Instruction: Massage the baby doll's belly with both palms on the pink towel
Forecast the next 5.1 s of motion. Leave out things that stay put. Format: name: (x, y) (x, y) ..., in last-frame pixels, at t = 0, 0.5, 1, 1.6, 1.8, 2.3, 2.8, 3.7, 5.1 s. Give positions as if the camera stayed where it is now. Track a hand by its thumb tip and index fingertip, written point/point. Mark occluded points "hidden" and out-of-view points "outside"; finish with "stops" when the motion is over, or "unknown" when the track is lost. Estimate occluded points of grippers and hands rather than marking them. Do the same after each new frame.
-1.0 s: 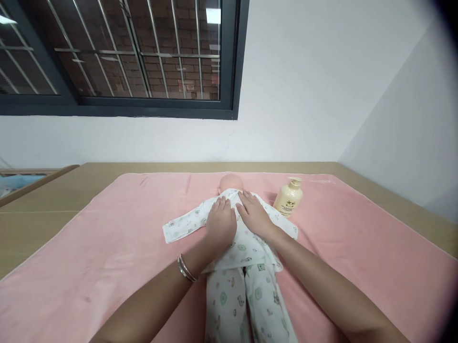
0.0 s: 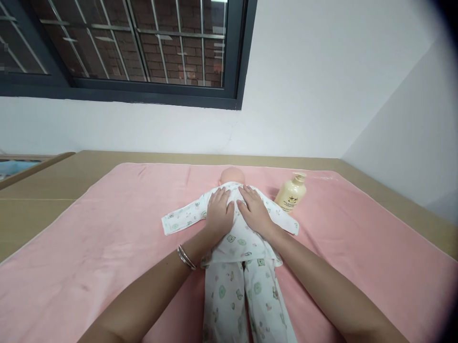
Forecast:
right hand: (238, 200)/(238, 187) (239, 203)/(236, 191) (237, 199)/(241, 186) (234, 203)/(235, 190) (235, 202)/(237, 188) (236, 203)/(236, 189) (234, 204)/(238, 185) (236, 209)/(235, 198) (239, 199)/(235, 184)

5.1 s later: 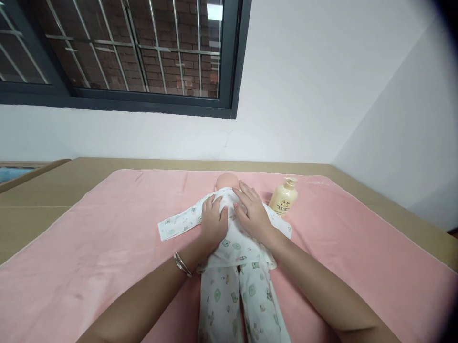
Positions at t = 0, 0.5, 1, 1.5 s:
left hand: (224, 207)/(223, 197) (225, 208)/(223, 197) (230, 204)/(229, 193) (267, 176)/(271, 176)
right hand: (234, 204)/(230, 190) (232, 208)/(225, 199) (234, 206)/(226, 194) (285, 173)/(282, 165)

